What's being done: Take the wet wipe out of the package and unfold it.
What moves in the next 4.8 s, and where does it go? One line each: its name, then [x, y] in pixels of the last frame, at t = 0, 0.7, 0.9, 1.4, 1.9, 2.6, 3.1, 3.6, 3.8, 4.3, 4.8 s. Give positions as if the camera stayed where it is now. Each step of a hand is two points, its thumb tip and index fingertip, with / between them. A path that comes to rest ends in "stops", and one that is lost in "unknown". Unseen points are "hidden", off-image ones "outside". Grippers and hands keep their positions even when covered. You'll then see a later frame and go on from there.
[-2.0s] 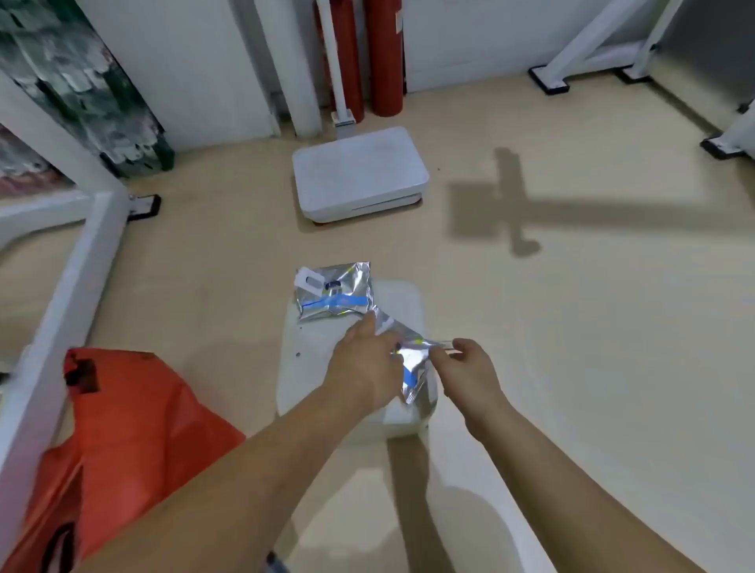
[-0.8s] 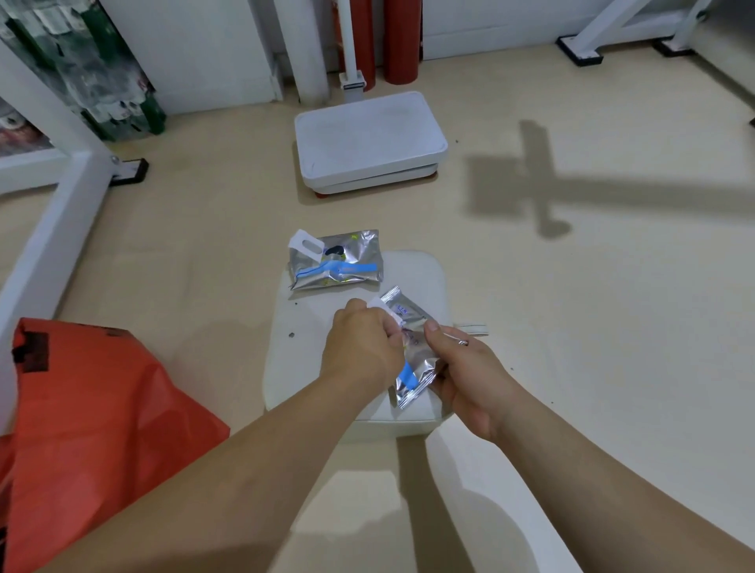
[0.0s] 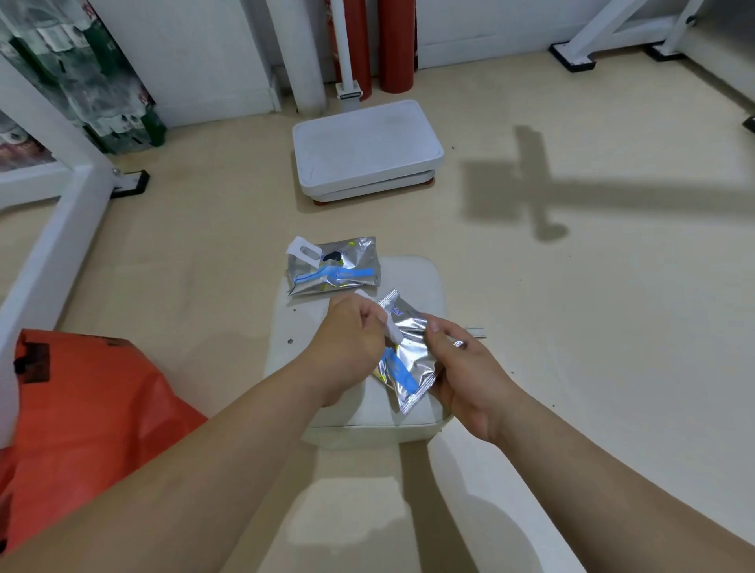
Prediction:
silver foil wet wipe package: [408, 352] [410, 351] [410, 348] [392, 335] stops
white wet wipe: hidden [393, 313] [383, 297] [392, 308] outside hidden hidden hidden hidden hidden hidden
left hand: [373, 314]/[392, 334] [397, 326]/[383, 330] [398, 303]/[380, 326] [407, 267]/[377, 286] outside unknown
right hand: [428, 325]/[414, 320] [416, 331]/[415, 321] [422, 334]/[417, 330] [454, 287]/[447, 291] unknown

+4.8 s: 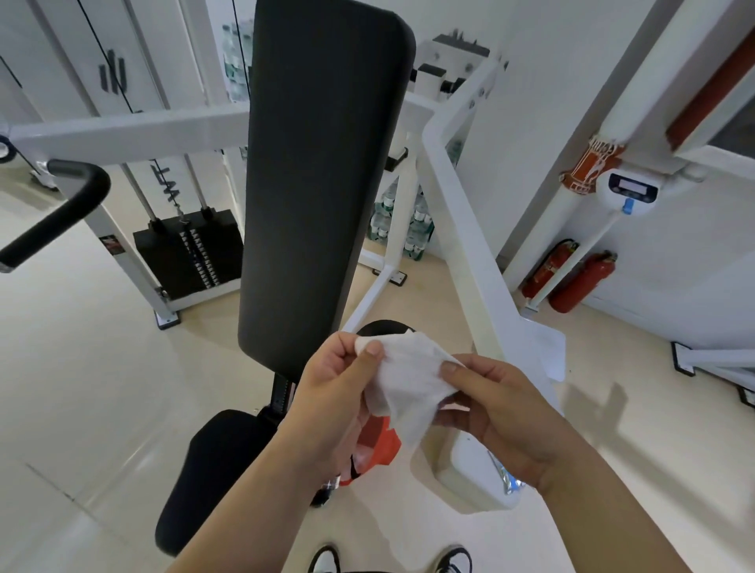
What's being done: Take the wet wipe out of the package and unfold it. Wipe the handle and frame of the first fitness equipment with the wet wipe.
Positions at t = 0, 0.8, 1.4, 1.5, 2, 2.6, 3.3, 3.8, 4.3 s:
white wet wipe: [407, 380] [363, 360] [400, 337] [387, 353] [395, 340] [405, 347] [405, 339] [406, 341] [477, 398]
left hand: [375, 345]/[376, 356] [341, 282]/[352, 322] [495, 372]/[445, 380] [512, 395]/[452, 389] [426, 388]/[445, 358] [427, 398]/[469, 359] [443, 373]/[449, 380] [447, 386]/[443, 383] [436, 390]/[445, 384]
right hand: [445, 366]/[425, 372] [496, 324]/[492, 356] [512, 335]/[506, 329] [516, 336]/[507, 328] [517, 336]/[516, 323] stops

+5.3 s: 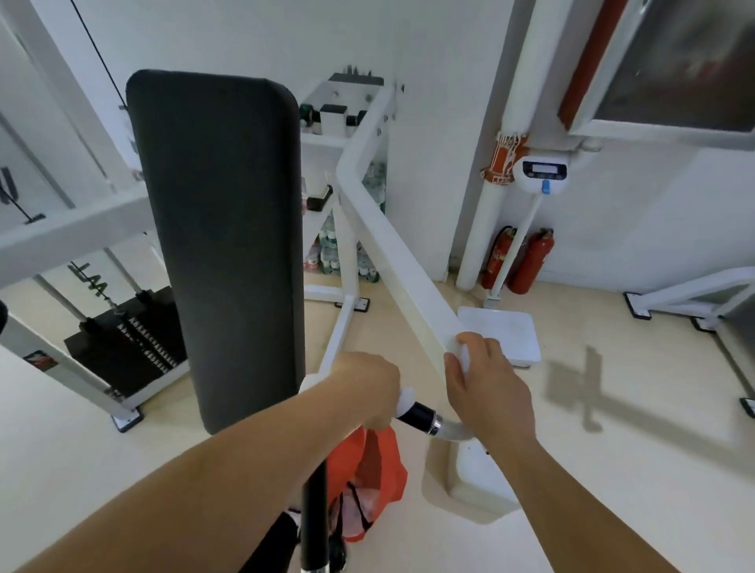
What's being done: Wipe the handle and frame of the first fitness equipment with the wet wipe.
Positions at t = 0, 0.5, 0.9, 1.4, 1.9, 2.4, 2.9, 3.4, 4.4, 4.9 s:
white wet wipe: [403, 399] [383, 389] [388, 399] [338, 410] [333, 416] [356, 385] [333, 397] [353, 399] [330, 395] [323, 398]
left hand: [374, 400]/[376, 399] [358, 399]/[356, 398] [355, 400]/[362, 384] [377, 432]/[362, 413] [363, 427]/[357, 415] [341, 399]/[342, 393] [337, 417]/[325, 389] [364, 441]/[335, 374] [326, 415]/[320, 419] [327, 412]/[315, 415]
right hand: [452, 356]/[462, 342] [450, 355]/[460, 341] [443, 367]/[446, 344] [429, 383]/[445, 387] [429, 382]/[446, 390] [428, 381]/[445, 392] [430, 379]/[446, 391] stops

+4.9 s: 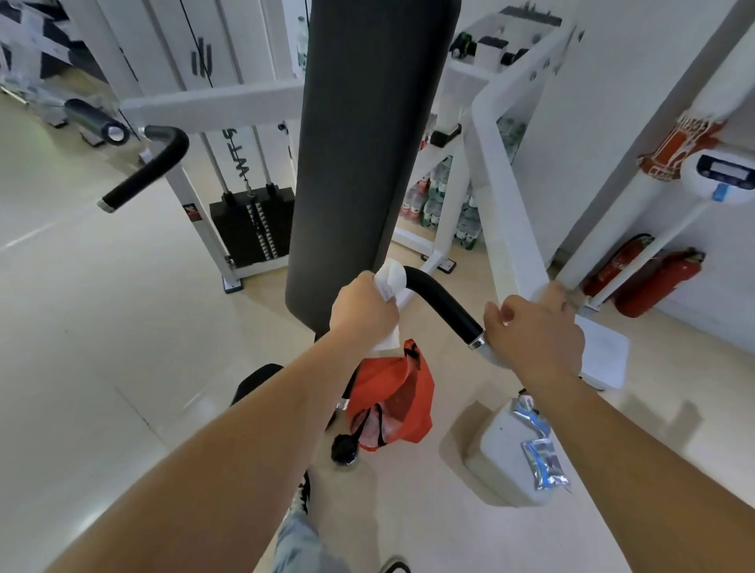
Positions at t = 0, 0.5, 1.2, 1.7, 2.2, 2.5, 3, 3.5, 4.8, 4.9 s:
white wet wipe: [389, 284] [360, 351] [359, 348] [384, 281] [346, 373] [378, 283] [476, 327] [486, 357] [323, 363] [316, 379]
left hand: [388, 296]/[377, 295] [397, 343]/[393, 368] [381, 361]/[368, 369] [414, 296]/[398, 305] [361, 374]/[347, 384] [410, 289]/[390, 257] [463, 311]/[474, 313] [453, 330]/[490, 328] [340, 355]/[345, 415] [332, 369]/[333, 425]
right hand: [496, 304]/[506, 324] [495, 304]/[508, 324] [498, 305]/[509, 323] [493, 304]/[505, 323] [495, 304]/[503, 300] [512, 298]/[532, 271] [542, 279]/[538, 279] [540, 281]/[540, 282] [488, 302]/[492, 317] [493, 300]/[496, 314]

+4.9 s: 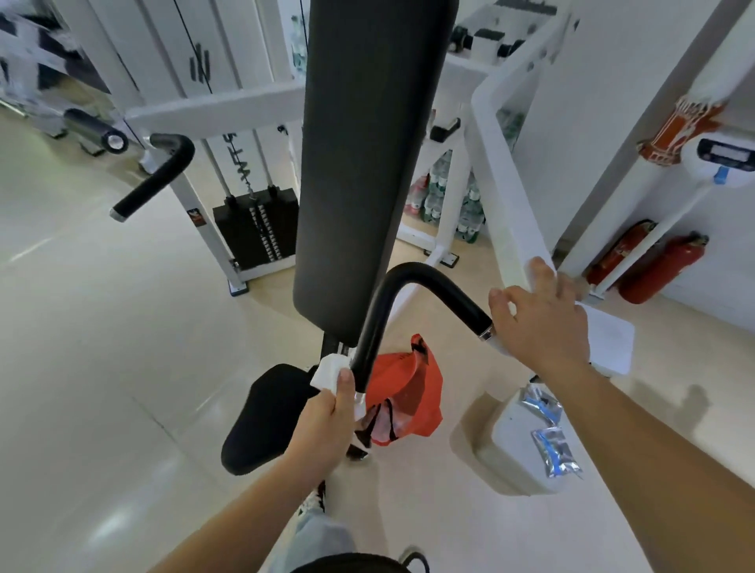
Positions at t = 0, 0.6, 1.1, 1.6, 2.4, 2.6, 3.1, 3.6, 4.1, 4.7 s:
white wet wipe: [333, 375] [417, 337] [471, 326] [419, 284] [173, 434] [116, 418] [142, 291] [144, 217] [102, 153] [151, 138]
left hand: [348, 365]/[351, 418] [400, 338]/[409, 344] [470, 321]/[500, 345] [403, 314]/[414, 291] [173, 400]/[186, 402] [110, 381]/[129, 387] [138, 262]/[173, 276] [124, 175]/[148, 185] [95, 126]/[101, 129] [144, 139]/[137, 148]
right hand: [501, 291]/[504, 305] [502, 282]/[499, 308] [511, 281]/[504, 305] [515, 288]/[511, 295] [198, 409]/[197, 412] [144, 384]/[143, 397] [145, 262]/[150, 272] [179, 203]/[172, 197] [129, 128]/[150, 117] [150, 143]/[164, 123]

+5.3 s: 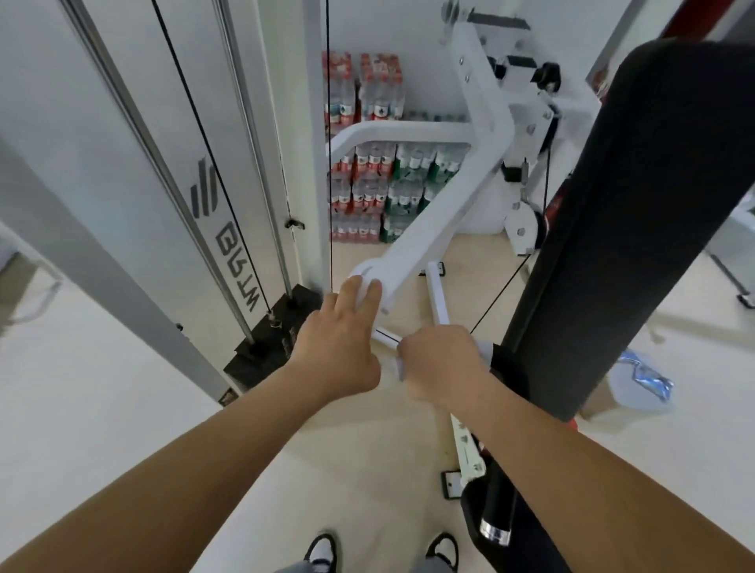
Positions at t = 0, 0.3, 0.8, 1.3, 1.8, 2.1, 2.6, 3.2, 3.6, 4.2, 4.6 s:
white wet wipe: [481, 353] [440, 381] [472, 353] [472, 355] [392, 376] [437, 384] [461, 355] [476, 353] [505, 375] [504, 369] [507, 439]
left hand: [368, 355]/[376, 282] [366, 331]/[371, 286] [363, 332]/[369, 288] [364, 330]/[370, 286] [363, 329]/[369, 287] [360, 335]/[370, 291] [366, 326]/[370, 284] stops
right hand: [421, 361]/[421, 371] [408, 402]/[418, 387] [412, 371]/[407, 370] [426, 385]/[412, 373] [396, 389]/[400, 367] [399, 406]/[407, 389] [481, 369]/[472, 365] [485, 366]/[482, 364] [490, 385]/[498, 392] [492, 382]/[496, 380] [463, 456]/[473, 462]

